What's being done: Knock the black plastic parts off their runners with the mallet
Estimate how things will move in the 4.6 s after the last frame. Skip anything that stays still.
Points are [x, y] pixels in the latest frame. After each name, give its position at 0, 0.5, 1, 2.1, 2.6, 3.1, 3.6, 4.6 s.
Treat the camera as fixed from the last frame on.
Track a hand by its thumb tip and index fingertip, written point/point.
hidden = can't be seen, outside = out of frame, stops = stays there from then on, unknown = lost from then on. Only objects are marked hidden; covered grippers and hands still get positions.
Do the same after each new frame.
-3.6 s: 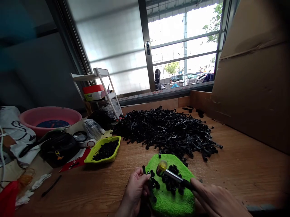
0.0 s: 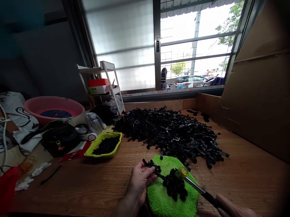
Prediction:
yellow-tipped mallet: hidden hidden hidden [187, 169] [177, 178] [205, 177] [236, 176] [237, 176]
bunch of black plastic runners: [153, 168] [153, 168] [153, 167] [150, 168] [146, 170] hidden hidden hidden
small round black plastic part: hidden hidden hidden [164, 199] [164, 199] [164, 199] [164, 199] [171, 176]
left hand: [155, 166]/[151, 163] [156, 168]/[151, 166] [157, 167]/[150, 166] [152, 166]/[146, 165] [146, 168]/[139, 165] unknown

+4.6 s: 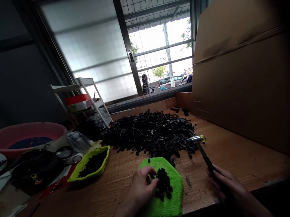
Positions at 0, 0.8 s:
left hand: [155, 178]/[157, 178] [149, 180]/[150, 174]

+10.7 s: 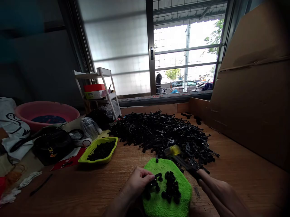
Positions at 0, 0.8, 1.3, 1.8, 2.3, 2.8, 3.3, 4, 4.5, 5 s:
yellow-tipped mallet: [187, 166] [203, 169] [212, 170] [216, 171] [218, 171] [219, 173] [221, 173] [223, 172] [224, 171] [228, 171]
bunch of black plastic runners: [152, 184] [86, 216] hidden hidden hidden hidden hidden hidden hidden hidden
left hand: [157, 174]/[158, 182] [88, 212]/[88, 211] [113, 180]/[111, 190] [171, 162]/[173, 162] [157, 171]/[161, 174] [155, 175]/[156, 176] [159, 180]/[161, 179] [167, 192]/[167, 196] [176, 162]/[178, 166] [194, 152]/[195, 152]

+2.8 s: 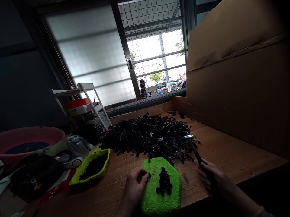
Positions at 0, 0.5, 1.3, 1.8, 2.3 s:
yellow-tipped mallet: [198, 157] [199, 156] [200, 156] [201, 154] [204, 153]
left hand: [148, 174]/[149, 176] [150, 177]/[152, 176] [159, 187]/[160, 190] [163, 157]/[165, 161] [177, 145]/[178, 145]
right hand: [200, 161]/[200, 167] [201, 161]/[201, 166] [202, 161]/[201, 165] [203, 160]/[202, 165] [206, 158]/[204, 164]

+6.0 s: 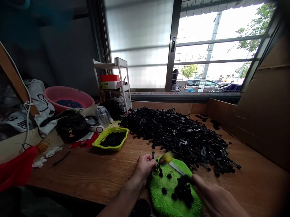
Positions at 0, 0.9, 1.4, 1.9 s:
yellow-tipped mallet: [180, 172] hidden hidden [193, 180]
bunch of black plastic runners: [156, 165] [164, 169] [166, 170] [165, 171]
left hand: [158, 164]/[153, 164] [168, 165]/[165, 166] [169, 167]/[167, 168] [167, 168]/[166, 169]

